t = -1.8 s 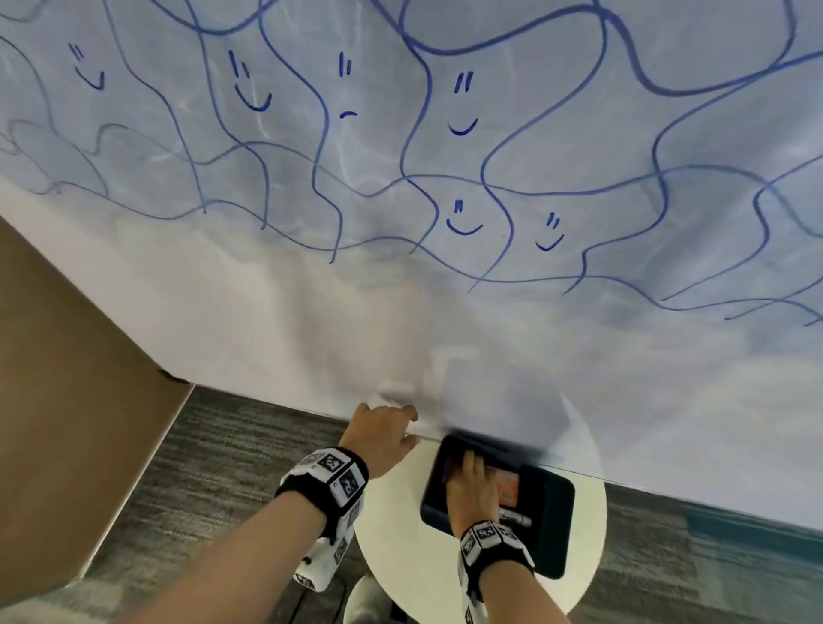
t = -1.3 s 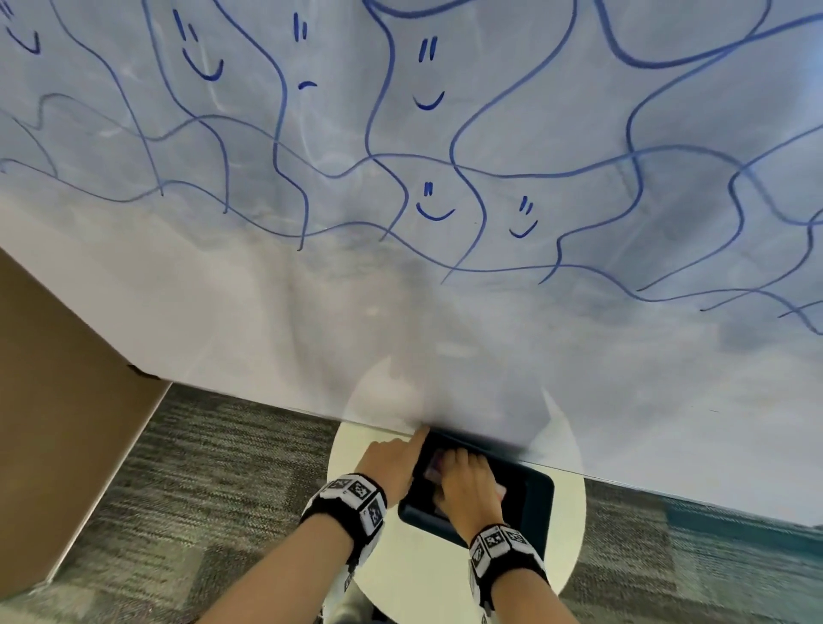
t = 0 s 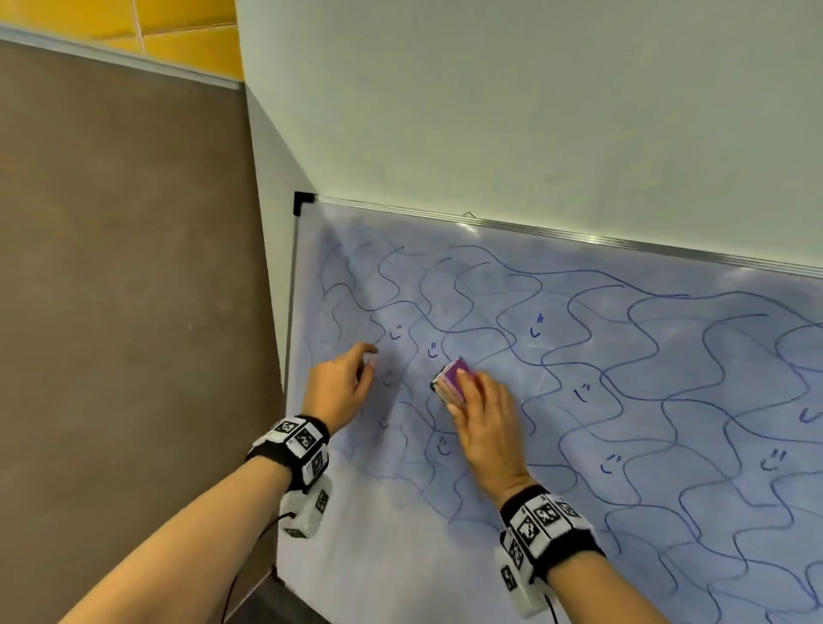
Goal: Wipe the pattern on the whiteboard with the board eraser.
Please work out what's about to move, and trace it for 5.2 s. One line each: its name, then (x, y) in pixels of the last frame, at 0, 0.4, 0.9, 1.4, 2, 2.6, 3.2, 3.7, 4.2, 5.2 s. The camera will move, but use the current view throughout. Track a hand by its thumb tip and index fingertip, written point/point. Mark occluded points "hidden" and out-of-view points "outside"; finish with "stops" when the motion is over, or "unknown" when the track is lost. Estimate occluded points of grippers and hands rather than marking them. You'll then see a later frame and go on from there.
purple and orange board eraser: (457, 386) (410, 300) (402, 264) (384, 281) (379, 279) (393, 246) (352, 260) (351, 256) (335, 267) (361, 280)
left hand: (372, 359)/(374, 352) (303, 280)/(289, 264) (300, 259)/(303, 267) (296, 257)/(305, 271) (295, 259)/(305, 274) (294, 258)/(305, 272) (293, 259)/(306, 273) (293, 260)/(307, 275) (292, 260)/(308, 274) (291, 267)/(305, 283)
right hand: (454, 398)/(463, 373) (399, 309)/(413, 289) (396, 283)/(392, 255) (385, 299)/(375, 270) (383, 298)/(370, 268) (375, 258)/(367, 232) (352, 272)/(335, 249) (346, 265)/(330, 248) (344, 293)/(319, 266) (364, 298)/(344, 271)

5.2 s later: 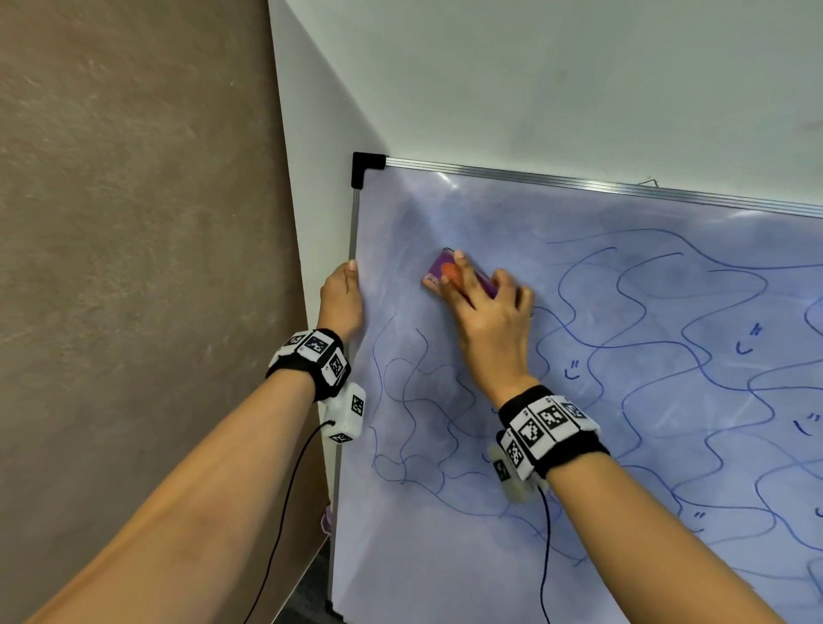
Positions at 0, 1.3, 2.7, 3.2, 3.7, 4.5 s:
purple and orange board eraser: (459, 278) (552, 273) (429, 370) (420, 356) (398, 349) (389, 360)
left hand: (348, 261)/(364, 280) (351, 264)/(368, 285) (348, 279)/(366, 297) (347, 287)/(366, 304) (346, 292)/(362, 312) (348, 298)/(360, 321)
right hand: (468, 303)/(444, 268) (547, 294)/(543, 263) (445, 386)/(414, 370) (441, 376)/(406, 354) (417, 372)/(387, 349) (412, 397)/(380, 368)

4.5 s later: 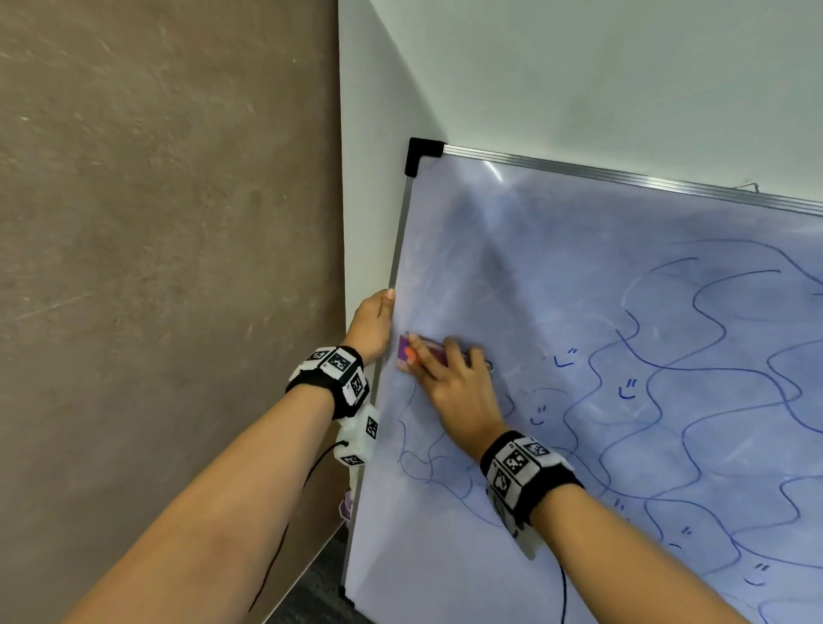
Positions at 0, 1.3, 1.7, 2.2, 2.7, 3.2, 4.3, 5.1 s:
purple and orange board eraser: (424, 356) (446, 414) (438, 456) (416, 467) (413, 470) (411, 428) (443, 512) (484, 436)
left hand: (388, 289)/(397, 313) (385, 301)/(387, 329) (384, 304)/(390, 329) stops
right hand: (445, 397)/(415, 363) (468, 442)/(431, 417) (461, 485)/(431, 456) (437, 504)/(418, 483) (429, 505)/(415, 486) (426, 463)/(401, 434) (472, 561)/(445, 529) (510, 461)/(474, 431)

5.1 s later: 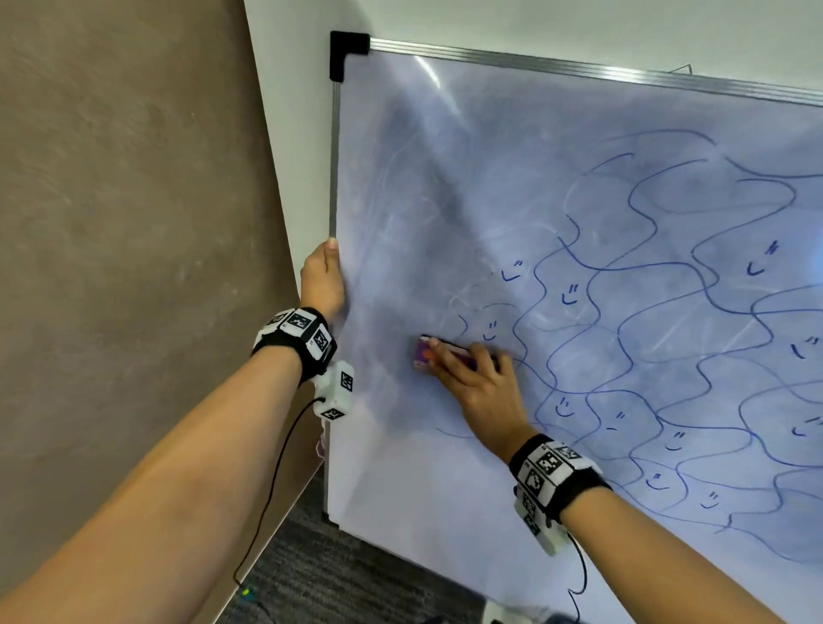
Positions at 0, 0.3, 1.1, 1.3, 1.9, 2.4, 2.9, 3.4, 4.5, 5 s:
purple and orange board eraser: (444, 358) (450, 387) (548, 260) (511, 291) (634, 191) (594, 149) (624, 180) (772, 185) (630, 313) (563, 338)
left hand: (330, 239)/(346, 260) (332, 238)/(349, 259) (332, 217)/(325, 209) (377, 165)/(366, 130) (520, 104)/(537, 48) (509, 104)/(542, 54) (509, 98)/(543, 56) (518, 84)/(543, 56) (546, 79)/(556, 62) (537, 96)/(554, 60)
right hand: (470, 378)/(434, 354) (471, 404)/(435, 389) (551, 290)/(538, 251) (532, 313)/(494, 277) (631, 229)/(629, 179) (593, 192)/(577, 134) (608, 223)/(617, 158) (723, 221)/(767, 169) (644, 348)/(617, 305) (582, 356)/(552, 329)

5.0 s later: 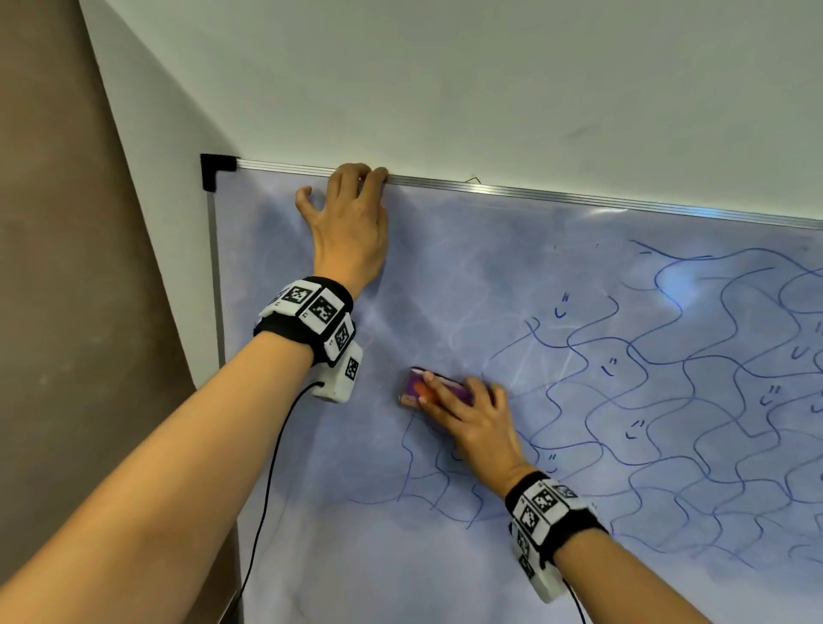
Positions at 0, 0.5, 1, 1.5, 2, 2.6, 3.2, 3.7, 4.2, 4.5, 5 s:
purple and orange board eraser: (435, 391) (409, 424) (419, 421) (442, 419) (423, 458) (415, 508) (365, 509) (361, 498) (446, 443) (462, 506) (477, 496)
left hand: (370, 201)/(380, 176) (374, 209)/(381, 174) (371, 211)/(378, 173) (374, 215)/(372, 170) (213, 352)/(200, 349) (227, 380)/(225, 385) (234, 382)/(227, 390) (235, 381)/(216, 382) (366, 265)/(338, 222) (459, 248)/(452, 199) (483, 221)/(469, 177)
right hand: (456, 404)/(420, 385) (429, 439)/(394, 427) (436, 429)/(406, 420) (459, 429)/(431, 417) (440, 470)/(406, 464) (451, 532)/(418, 520) (395, 527)/(368, 516) (392, 518)/(358, 504) (461, 446)/(429, 443) (494, 530)/(459, 518) (509, 521)/(462, 505)

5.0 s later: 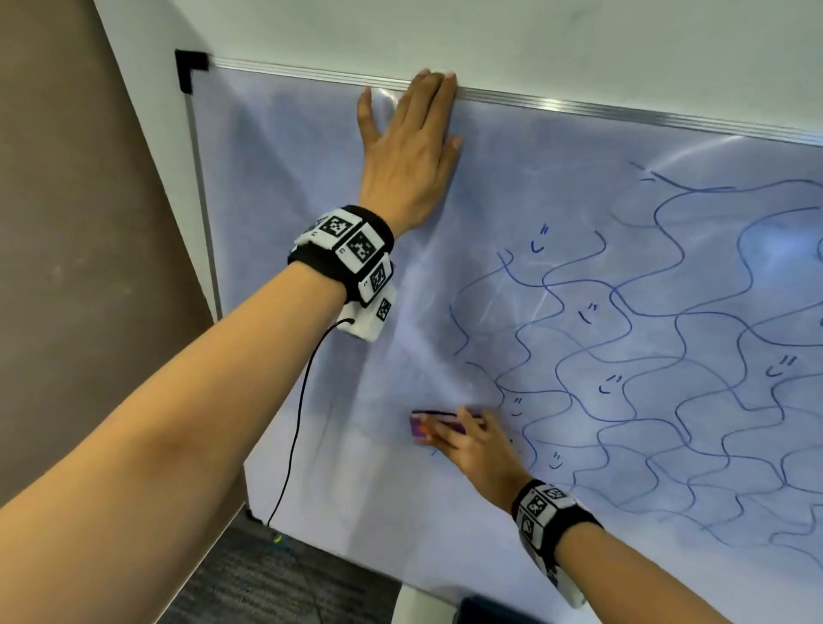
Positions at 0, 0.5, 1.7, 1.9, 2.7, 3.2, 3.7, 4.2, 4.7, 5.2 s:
purple and orange board eraser: (440, 426) (428, 446) (500, 247) (457, 292) (519, 254) (547, 164) (765, 200) (493, 214) outside (816, 217)
left hand: (451, 133)/(442, 79) (448, 134)/(443, 79) (426, 127)/(447, 80) (426, 127)/(446, 82) (447, 122)/(458, 83) (455, 115)/(461, 88) (462, 115)/(460, 90) (476, 108)/(480, 94) (564, 132)/(570, 107) (560, 128)/(572, 102)
right hand: (468, 454)/(422, 432) (459, 471)/(427, 454) (516, 274)/(482, 240) (474, 317)/(433, 289) (532, 286)/(507, 237) (539, 206)/(524, 145) (714, 232)/(750, 190) (497, 253)/(476, 205) (797, 244)/outside (767, 250)/(807, 204)

